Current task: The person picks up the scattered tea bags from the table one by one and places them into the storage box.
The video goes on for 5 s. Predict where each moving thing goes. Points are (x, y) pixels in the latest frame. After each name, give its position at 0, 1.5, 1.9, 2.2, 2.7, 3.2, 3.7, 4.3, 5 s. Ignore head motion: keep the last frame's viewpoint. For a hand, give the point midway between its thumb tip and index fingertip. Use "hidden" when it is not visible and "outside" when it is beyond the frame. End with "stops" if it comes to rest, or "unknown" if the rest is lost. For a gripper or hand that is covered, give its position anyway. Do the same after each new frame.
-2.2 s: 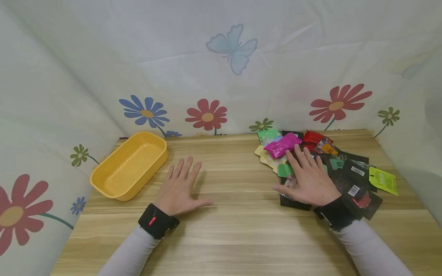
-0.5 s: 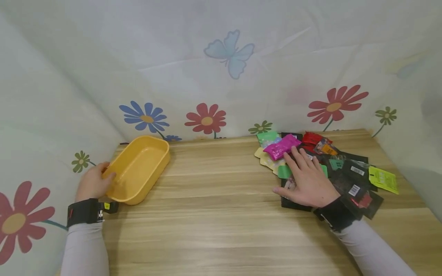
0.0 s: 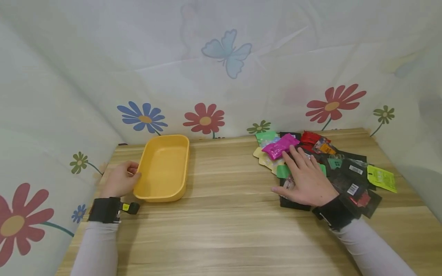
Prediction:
yellow plastic storage box: (164, 168) (239, 202) stops
magenta foil tea packet: (280, 146) (280, 146) (275, 151) (272, 150) (256, 142) (232, 161) (228, 196) stops
left hand: (147, 168) (215, 200) (217, 188) stops

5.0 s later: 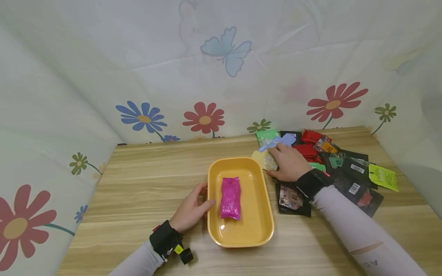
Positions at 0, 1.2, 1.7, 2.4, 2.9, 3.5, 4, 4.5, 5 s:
pale yellow tea sachet: (264, 160) (244, 157) (233, 188) stops
light blue tea sachet: (278, 143) (278, 143) (278, 143) (270, 151) (271, 150) (268, 154) stops
right hand: (270, 161) (251, 160) (241, 169) (266, 152) (272, 151) (269, 154) stops

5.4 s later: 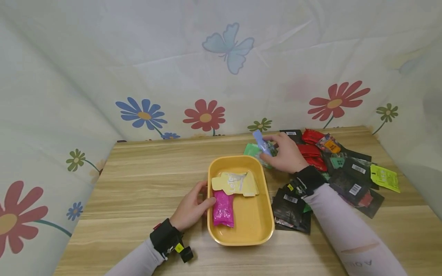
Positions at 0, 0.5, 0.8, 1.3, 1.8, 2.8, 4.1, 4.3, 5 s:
light blue tea sachet: (264, 144) (240, 159) (235, 166) (255, 170) stops
light green tea sachet: (255, 152) (255, 152) (255, 152) (255, 152) (255, 152) (261, 156) (237, 176) stops
right hand: (264, 147) (241, 162) (237, 169) (245, 161) (264, 152) (268, 160) (243, 164) (246, 162) (251, 169)

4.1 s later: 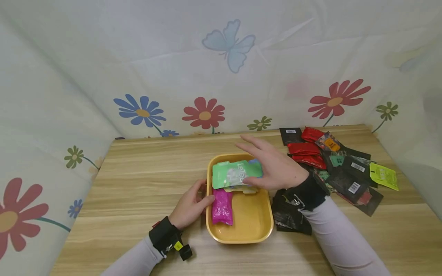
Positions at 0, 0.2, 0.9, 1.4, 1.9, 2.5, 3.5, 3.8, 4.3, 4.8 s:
red foil tea packet: (303, 148) (303, 148) (303, 148) (303, 148) (303, 148) (296, 149) (292, 155) (281, 156) (251, 185) (245, 201)
right hand: (243, 163) (246, 161) (251, 168) (251, 173) (248, 175) (290, 150) (292, 154) (279, 156) (250, 186) (263, 168)

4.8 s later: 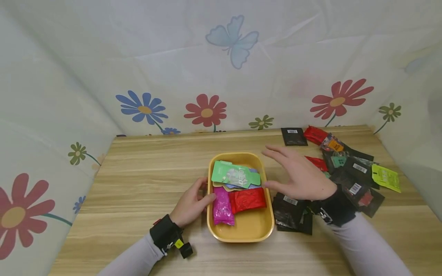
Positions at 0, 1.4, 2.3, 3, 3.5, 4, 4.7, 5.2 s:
red foil tea packet: (316, 163) (301, 161) (257, 206) (246, 223) stops
red foil tea packet: (316, 135) (316, 135) (316, 135) (316, 135) (316, 135) (311, 134) (298, 144) (272, 152)
right hand: (264, 167) (301, 161) (251, 205) (253, 196) (284, 161) (310, 139) (300, 144) (269, 151)

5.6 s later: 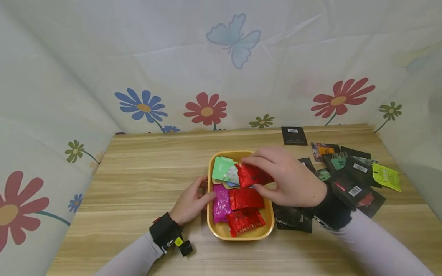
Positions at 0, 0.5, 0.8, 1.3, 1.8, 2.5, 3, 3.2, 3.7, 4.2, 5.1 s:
red foil tea packet: (254, 175) (247, 206) stops
black tea sachet with barcode: (288, 212) (288, 212) (288, 212) (287, 206) (290, 206) (290, 202) (280, 171) (262, 165) (248, 174) stops
black tea sachet with barcode: (307, 164) (307, 164) (307, 164) (307, 164) (307, 164) (307, 164) (307, 164) (307, 164) (307, 164) (307, 164) (300, 171)
right hand: (250, 174) (253, 181) (269, 181) (283, 202) (290, 204) (288, 200) (277, 172) (260, 167) (257, 163) (292, 164) (298, 170)

